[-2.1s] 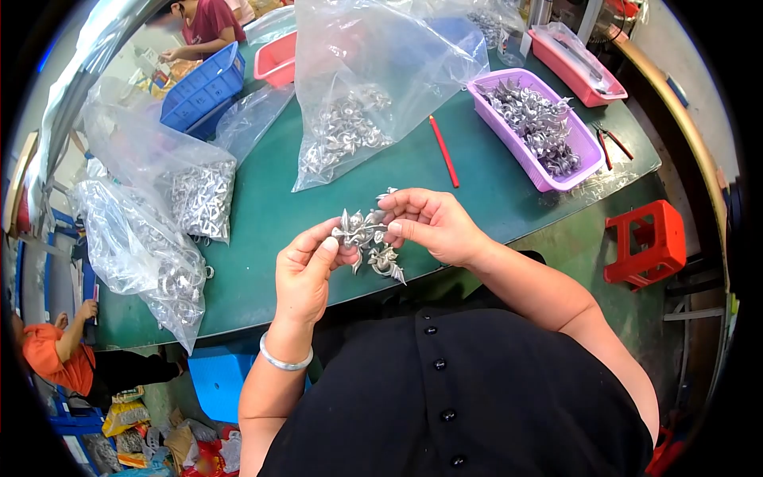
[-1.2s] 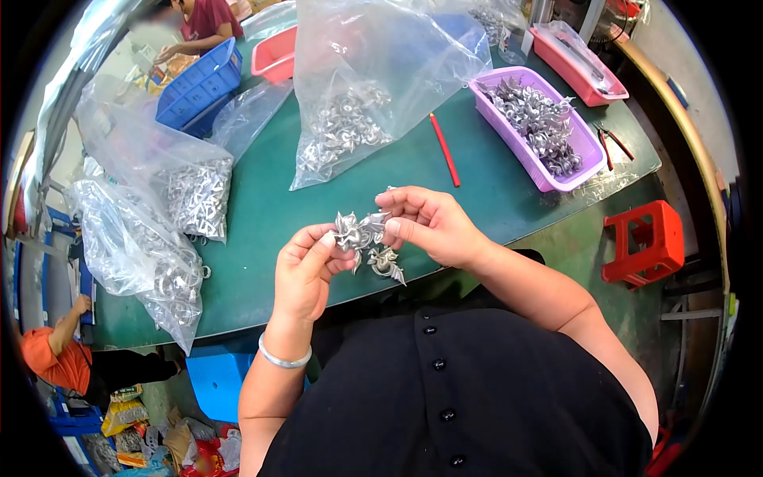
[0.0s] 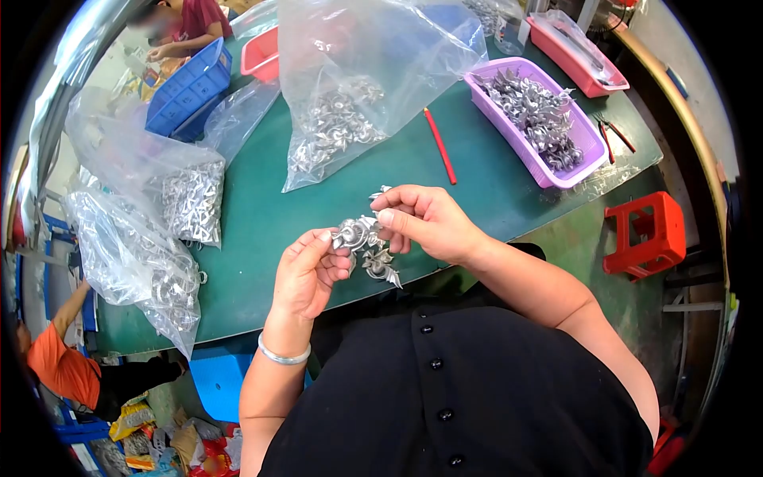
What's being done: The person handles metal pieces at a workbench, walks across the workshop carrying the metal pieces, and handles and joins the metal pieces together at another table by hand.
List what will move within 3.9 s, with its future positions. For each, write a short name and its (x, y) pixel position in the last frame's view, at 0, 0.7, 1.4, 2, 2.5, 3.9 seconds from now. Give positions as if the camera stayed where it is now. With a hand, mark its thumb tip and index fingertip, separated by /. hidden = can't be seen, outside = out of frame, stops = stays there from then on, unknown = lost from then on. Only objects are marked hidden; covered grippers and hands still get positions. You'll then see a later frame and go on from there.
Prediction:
silver ornamental metal piece: (347, 236) (342, 233) (338, 234) (334, 232) (339, 236) (300, 245)
silver winged metal piece with ring: (365, 231) (362, 235) (357, 237) (356, 236) (356, 238) (316, 247)
left hand: (322, 233)/(336, 233) (323, 230)/(335, 220) (320, 231)/(329, 217) (318, 232)/(324, 216) (325, 236)/(329, 221) (294, 249)/(304, 236)
right hand: (384, 213)/(375, 211) (388, 218)/(371, 207) (384, 225)/(368, 211) (376, 236)/(367, 218) (372, 240)/(376, 232) (323, 248)/(314, 233)

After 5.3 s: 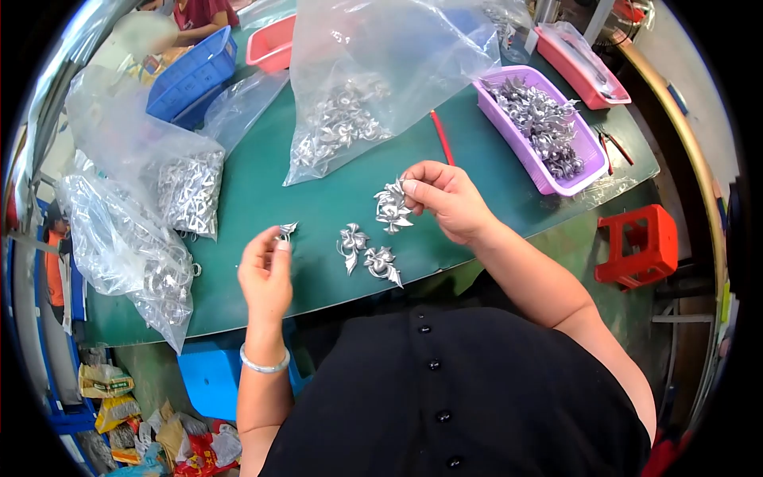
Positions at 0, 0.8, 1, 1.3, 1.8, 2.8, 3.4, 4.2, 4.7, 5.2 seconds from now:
silver winged metal piece with ring: (393, 209) (397, 221) (395, 221) (392, 223) (385, 228) (376, 212) (386, 237) (389, 213) (386, 217) (393, 234)
left hand: (284, 244)/(280, 230) (376, 226)/(392, 218) (372, 225)/(389, 219) (369, 227)/(383, 218) (363, 222)/(378, 215) (358, 209)/(356, 183) (373, 215)/(372, 183) (358, 225)/(373, 216) (351, 227)/(368, 215) (379, 232)/(398, 212)
right hand: (407, 184)/(402, 186) (423, 199)/(413, 196) (423, 201)/(411, 196) (419, 204)/(407, 202) (416, 210)/(407, 213) (397, 250)/(395, 233) (403, 215)/(390, 216) (415, 206)/(405, 200) (412, 210)/(402, 203) (408, 218)/(384, 215)

